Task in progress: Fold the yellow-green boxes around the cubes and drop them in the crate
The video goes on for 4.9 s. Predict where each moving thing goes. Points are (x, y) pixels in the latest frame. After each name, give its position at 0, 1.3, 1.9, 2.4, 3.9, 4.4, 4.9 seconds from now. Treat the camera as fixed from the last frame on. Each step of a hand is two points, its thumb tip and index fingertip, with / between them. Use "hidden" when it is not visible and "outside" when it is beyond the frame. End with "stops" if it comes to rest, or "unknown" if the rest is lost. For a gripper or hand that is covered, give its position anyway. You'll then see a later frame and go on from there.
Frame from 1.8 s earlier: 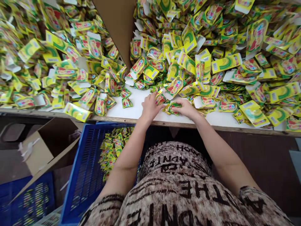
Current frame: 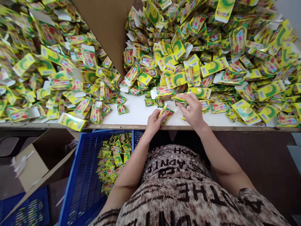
left hand: (165, 114)/(163, 116) (173, 116)/(171, 113) (167, 115)/(169, 112) (167, 109)/(166, 106) (167, 117)/(163, 104) (171, 118)/(165, 107) (170, 118)/(166, 109)
right hand: (178, 103)/(176, 98) (173, 109)/(173, 104) (169, 115)/(167, 112) (167, 108)/(167, 107) (178, 111)/(175, 106) (191, 100)/(191, 97) (168, 110)/(167, 112)

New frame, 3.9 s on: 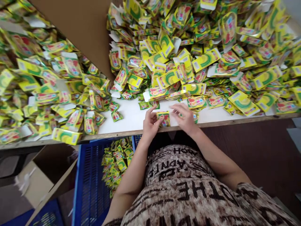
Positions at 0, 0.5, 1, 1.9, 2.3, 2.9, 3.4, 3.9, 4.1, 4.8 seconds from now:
yellow-green box: (196, 102) (196, 102) (196, 102) (196, 102) (196, 102) (196, 102) (196, 102) (196, 102) (188, 108) (182, 117)
bunch of small wrapped cubes: hidden hidden hidden hidden hidden (206, 89) (207, 93) (204, 97) (208, 99) (208, 97)
left hand: (163, 118)/(156, 106) (167, 119)/(159, 109) (166, 120)/(161, 111) (163, 118)/(157, 114) (166, 119)/(165, 111) unknown
right hand: (173, 111)/(170, 107) (185, 98)/(185, 94) (163, 112)/(161, 114) (164, 117)/(158, 115) (177, 109)/(172, 107) (202, 90)/(202, 87) (205, 99)/(203, 97) (202, 102)/(202, 96) (205, 104)/(206, 95) (207, 101)/(208, 91)

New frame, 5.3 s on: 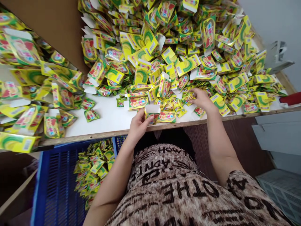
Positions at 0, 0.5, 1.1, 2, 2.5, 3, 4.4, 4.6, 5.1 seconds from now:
yellow-green box: (152, 114) (147, 116) (142, 122) (132, 124) (132, 123) (142, 120) (139, 121) (138, 122) (136, 121)
bunch of small wrapped cubes: (190, 97) (185, 98) (155, 110) hidden hidden hidden hidden hidden hidden
left hand: (153, 117)/(150, 114) (154, 117)/(153, 112) (151, 116)/(154, 115) (154, 122)/(154, 118) (138, 117)/(148, 111) (143, 119)/(146, 112) (146, 112)/(144, 112) (147, 114)/(145, 113) (147, 120)/(146, 112)
right hand: (189, 102)/(187, 92) (183, 103)/(185, 95) (153, 111)/(150, 108) (147, 122)/(147, 122) (150, 120)/(151, 117) (150, 120)/(149, 117) (150, 112)/(148, 110) (150, 114)/(148, 112) (150, 117)/(148, 114)

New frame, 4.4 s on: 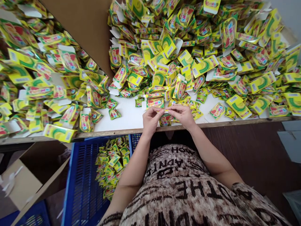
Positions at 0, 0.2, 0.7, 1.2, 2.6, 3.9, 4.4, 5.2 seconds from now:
yellow-green box: (165, 119) (165, 119) (164, 119) (165, 118) (113, 159) hidden hidden hidden
bunch of small wrapped cubes: hidden hidden hidden hidden (210, 94) (192, 106) (193, 110) (184, 110)
left hand: (165, 111)/(162, 111) (165, 114)/(163, 113) (165, 119)/(164, 111) (164, 115)/(164, 109) (116, 152)/(112, 152) (169, 113)/(163, 109) (174, 119)/(170, 120) (183, 117)/(181, 112)
right hand: (168, 112)/(166, 110) (168, 114)/(166, 112) (168, 117)/(166, 114) (167, 114)/(166, 112) (200, 99)/(205, 94) (191, 111)/(189, 103) (190, 113)/(192, 109) (190, 113)/(184, 113)

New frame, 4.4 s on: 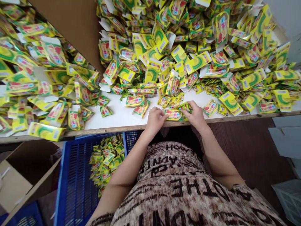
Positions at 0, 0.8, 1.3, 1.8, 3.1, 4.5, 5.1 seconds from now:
yellow-green box: (173, 115) (175, 116) (174, 113) (177, 113) (177, 114) (104, 166) hidden
bunch of small wrapped cubes: (185, 107) (175, 106) hidden hidden hidden hidden hidden
bunch of small wrapped cubes: hidden hidden hidden hidden hidden (185, 104) (171, 109)
left hand: (166, 116)/(163, 117) (175, 114)/(173, 108) (180, 116)/(179, 111) (175, 110)/(174, 104) (178, 115)/(180, 108) (109, 156)/(105, 157) (168, 110)/(167, 111)
right hand: (183, 110)/(184, 105) (182, 109)/(175, 110) (179, 113)/(177, 115) (176, 110)/(174, 106) (180, 111)/(178, 111) (187, 104)/(188, 104) (171, 108)/(172, 108)

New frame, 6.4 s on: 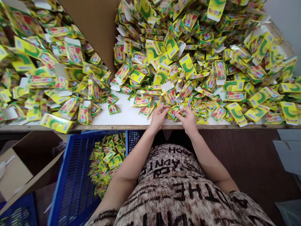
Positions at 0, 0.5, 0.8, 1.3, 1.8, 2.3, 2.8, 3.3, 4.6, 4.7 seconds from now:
yellow-green box: (169, 95) (169, 95) (169, 95) (174, 115) (171, 116) (171, 116) (176, 115) (178, 115) hidden hidden
bunch of small wrapped cubes: (174, 112) (173, 110) (181, 113) (185, 105) (173, 111) hidden hidden hidden hidden hidden
left hand: (171, 108)/(171, 107) (174, 114)/(169, 108) (170, 102)/(164, 100) (174, 117)/(169, 117) (176, 118)/(176, 114) (176, 119)/(177, 115) (174, 112)/(174, 106) (173, 111)/(172, 109) unknown
right hand: (176, 112)/(181, 112) (172, 113)/(175, 110) (177, 116)/(180, 117) (182, 110)/(181, 107) (177, 115)/(174, 115) (180, 113)/(177, 111) (176, 110)/(173, 108) (174, 110)/(173, 109) (192, 115)/(195, 109) (191, 116)/(192, 111)

